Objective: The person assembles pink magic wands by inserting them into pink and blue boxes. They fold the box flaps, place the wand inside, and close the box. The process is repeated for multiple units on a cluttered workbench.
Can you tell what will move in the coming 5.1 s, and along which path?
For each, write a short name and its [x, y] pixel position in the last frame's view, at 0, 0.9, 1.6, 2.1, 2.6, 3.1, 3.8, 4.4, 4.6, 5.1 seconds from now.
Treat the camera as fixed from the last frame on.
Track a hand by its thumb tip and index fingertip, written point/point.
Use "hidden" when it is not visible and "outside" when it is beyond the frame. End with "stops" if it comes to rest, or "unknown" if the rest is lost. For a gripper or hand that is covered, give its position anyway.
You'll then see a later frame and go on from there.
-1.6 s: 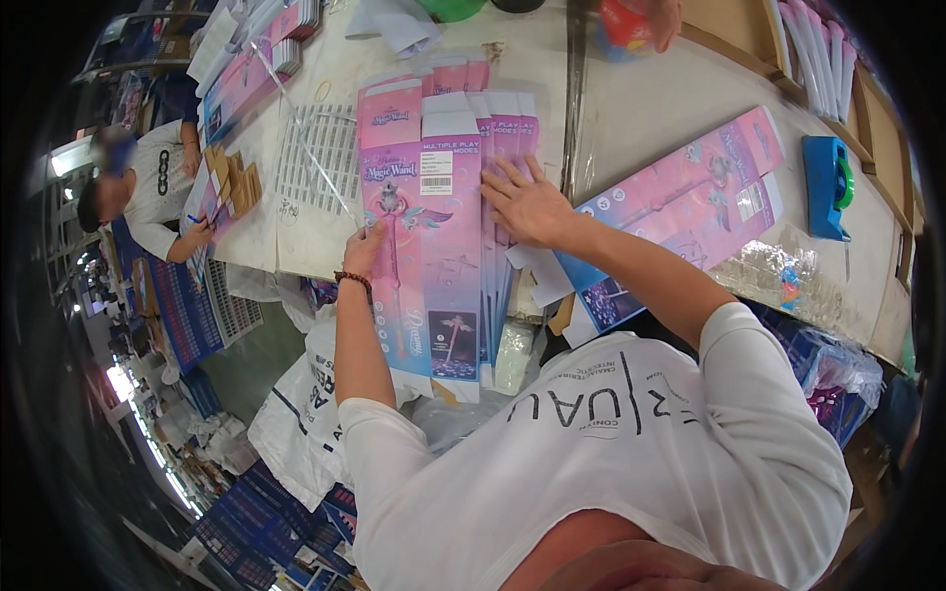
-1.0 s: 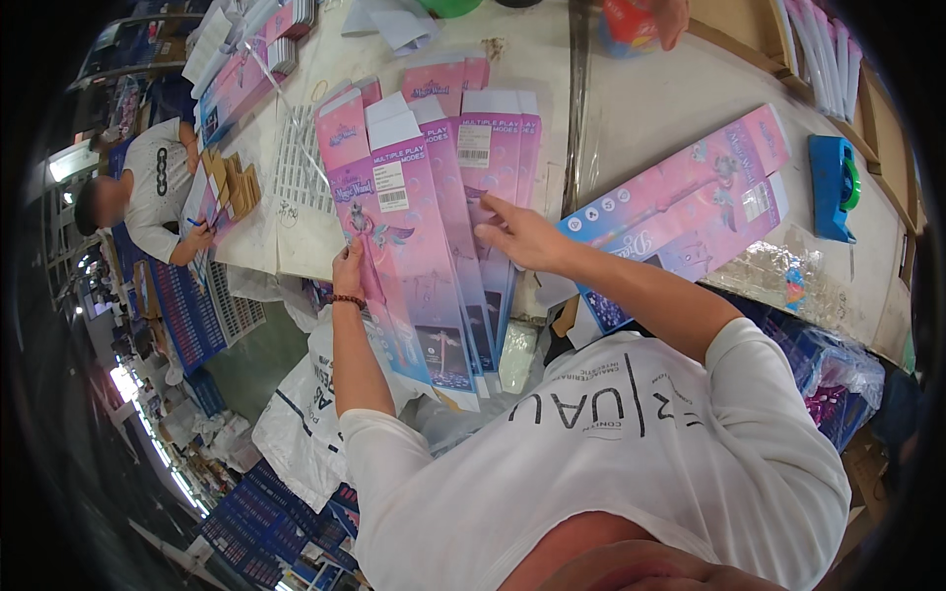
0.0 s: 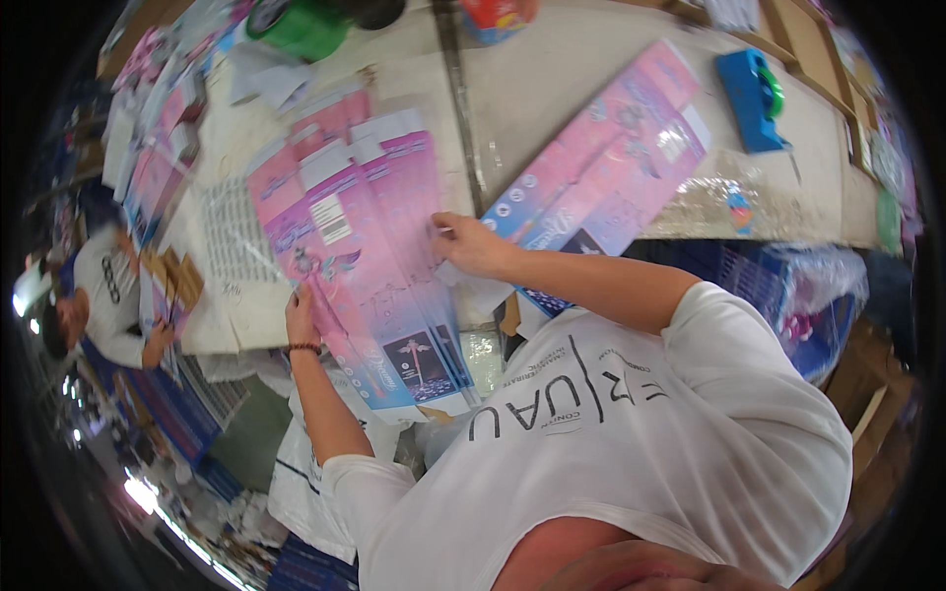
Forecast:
stack of flat pink and blue boxes: [372, 263] [354, 284] [356, 276] [360, 270] [355, 263] [356, 264] [364, 260] [359, 276] [368, 264] [356, 272]
left hand: [302, 281]/[310, 282] [282, 287]/[299, 285] [283, 285]/[300, 286] [288, 271]/[301, 273] [279, 267]/[297, 274] [282, 266]/[302, 265] [296, 256]/[309, 258] [288, 276]/[305, 274] [303, 249]/[312, 254] [288, 277]/[299, 270]

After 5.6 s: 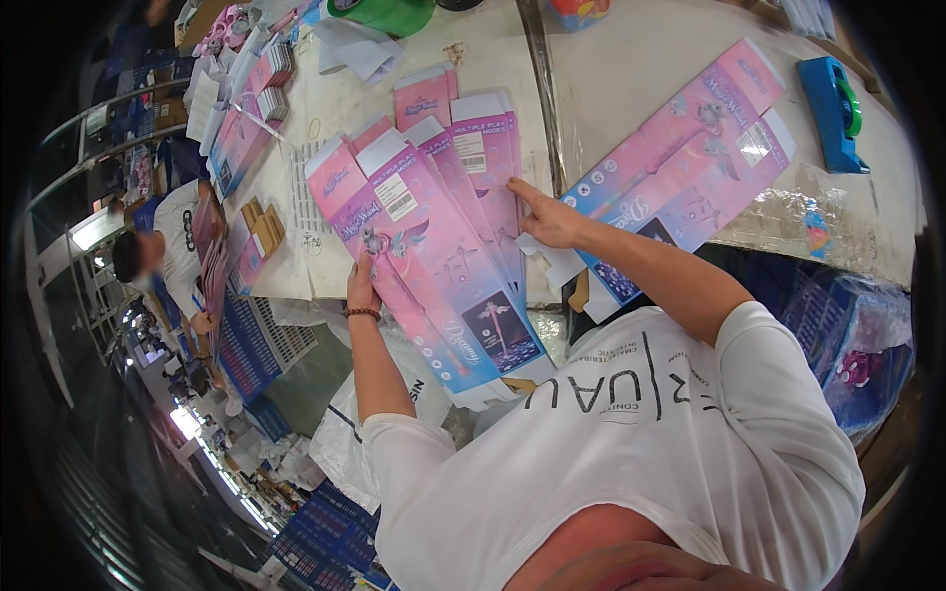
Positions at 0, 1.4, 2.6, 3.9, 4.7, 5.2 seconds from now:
stack of flat pink and blue boxes: [429, 254] [442, 238] [462, 236] stops
flat pink and blue wand box: [680, 173] [680, 173] [680, 173] [664, 176] [660, 148] [689, 215]
left hand: [364, 254]/[372, 246] [376, 237]/[374, 228] [308, 243]/[301, 252] [568, 247]/[527, 219] [672, 255]/[606, 200] [671, 313]/[637, 274]
right hand: [525, 221]/[510, 182] [528, 222]/[502, 184] [528, 213]/[520, 176] [688, 242]/[684, 246] [758, 263]/[744, 239] [835, 226]/[835, 179]

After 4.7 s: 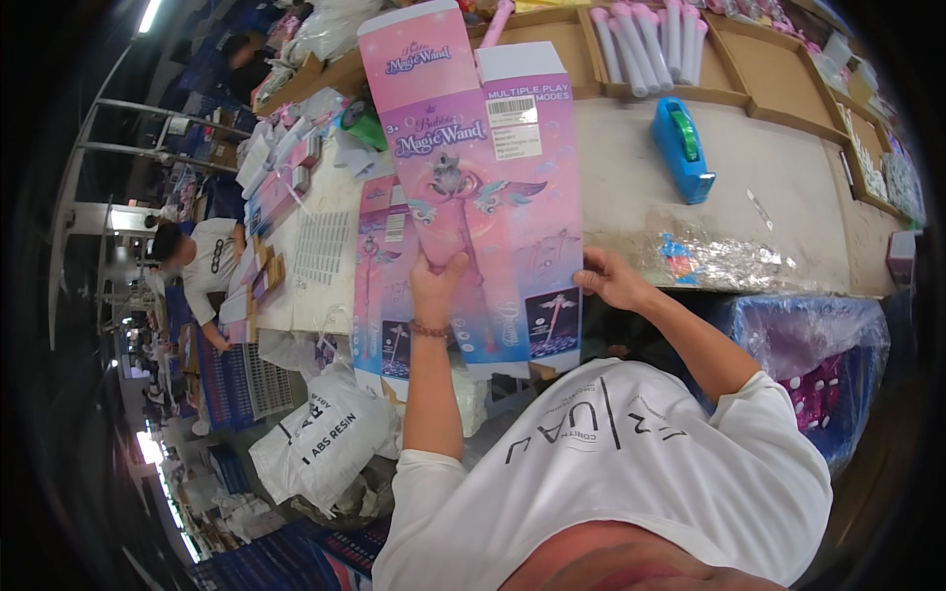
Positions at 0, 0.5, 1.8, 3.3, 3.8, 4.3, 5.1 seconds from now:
flat pink and blue wand box: [488, 207] [488, 238] [486, 267] stops
left hand: [469, 260]/[438, 235] [467, 297]/[453, 278] [468, 324]/[461, 313] [467, 322]/[461, 314] [469, 324]/[462, 315] stops
right hand: [574, 276]/[564, 262] [572, 197]/[573, 168] [538, 193]/[527, 167] [534, 196]/[526, 168] [529, 158]/[557, 100] [528, 160]/[545, 114] [534, 162]/[547, 120]

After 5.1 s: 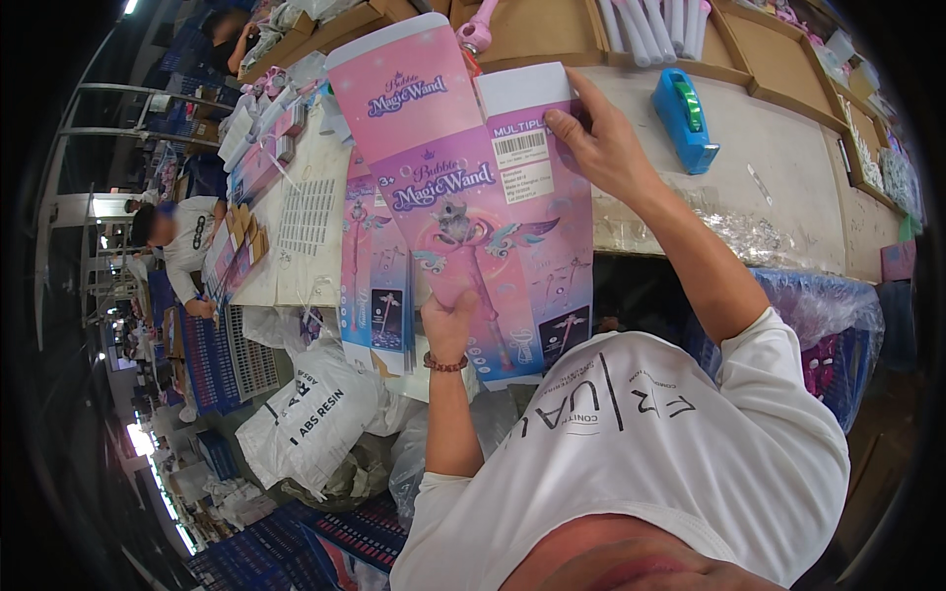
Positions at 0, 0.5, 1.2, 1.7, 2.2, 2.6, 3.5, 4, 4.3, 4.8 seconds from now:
flat pink and blue wand box: [486, 233] [484, 233] [484, 232] [486, 234] [488, 232] [487, 231] [500, 220] [519, 185] [516, 181] [487, 187]
left hand: [471, 294]/[464, 284] [469, 295]/[463, 285] [469, 292]/[464, 282] [470, 294]/[466, 285] [471, 292]/[466, 281] [471, 290]/[465, 281] [479, 280]/[476, 273] [484, 254]/[481, 252] [473, 242]/[468, 240] [453, 286]/[449, 288]
right hand: [546, 114]/[558, 75] [542, 113]/[555, 74] [544, 113]/[556, 74] [544, 115]/[558, 75] [545, 114]/[560, 75] [544, 113]/[558, 75] [568, 133]/[565, 102] [597, 274]/[596, 273] [612, 211]/[602, 214] [577, 220]/[571, 228]

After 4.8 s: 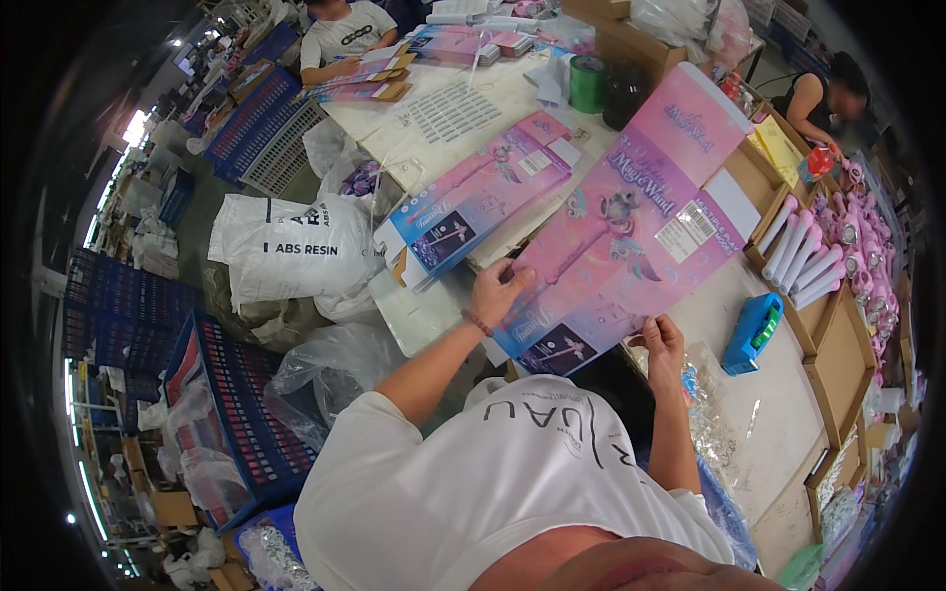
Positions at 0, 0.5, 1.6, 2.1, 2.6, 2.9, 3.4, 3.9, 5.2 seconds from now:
flat pink and blue wand box: [621, 239] [589, 287] [531, 175] [430, 116] [426, 118] [425, 118] [427, 124] [427, 124] [427, 116]
left hand: [532, 271]/[522, 269] [503, 239]/[487, 240] [530, 230]/[542, 233] [422, 130]/[432, 130] [443, 122]/[444, 120] [443, 107]/[445, 102] [444, 134]/[444, 125] [441, 138]/[447, 131] [438, 124]/[441, 113]
right hand: [648, 318]/[637, 318] [732, 315]/[713, 293] [647, 212]/[640, 212] [514, 149]/[515, 137] [506, 171]/[502, 159] stops

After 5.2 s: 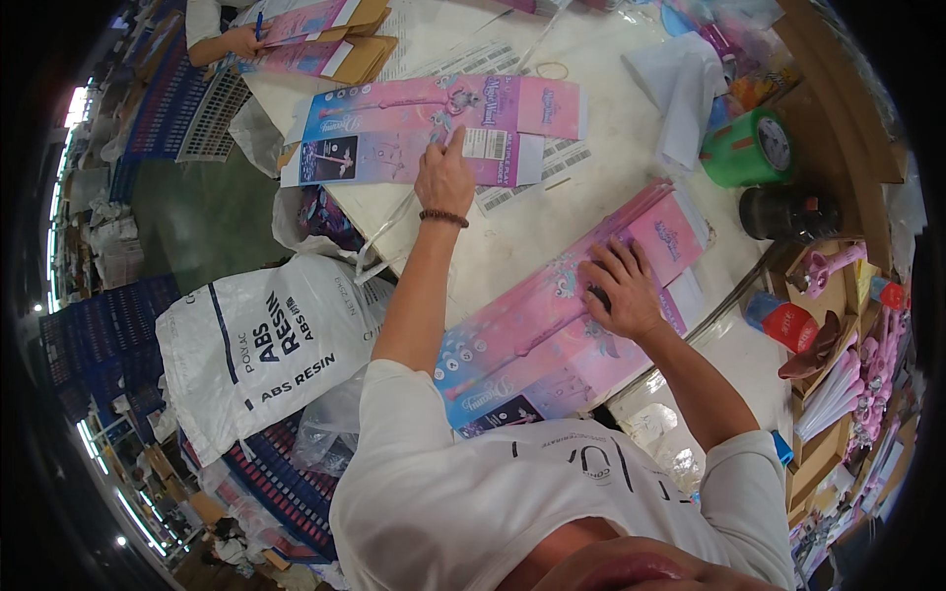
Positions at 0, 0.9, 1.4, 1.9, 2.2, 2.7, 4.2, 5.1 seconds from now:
flat pink and blue wand box: [436, 130] [431, 131] [429, 131] [427, 128] [428, 131] [427, 131] [399, 137] [399, 137]
left hand: [461, 151]/[464, 124] [467, 168]/[477, 140] [488, 164]/[496, 144] [492, 163]/[495, 145] [493, 165]/[495, 143] [486, 167]/[481, 146] outside [565, 375]/[577, 342]

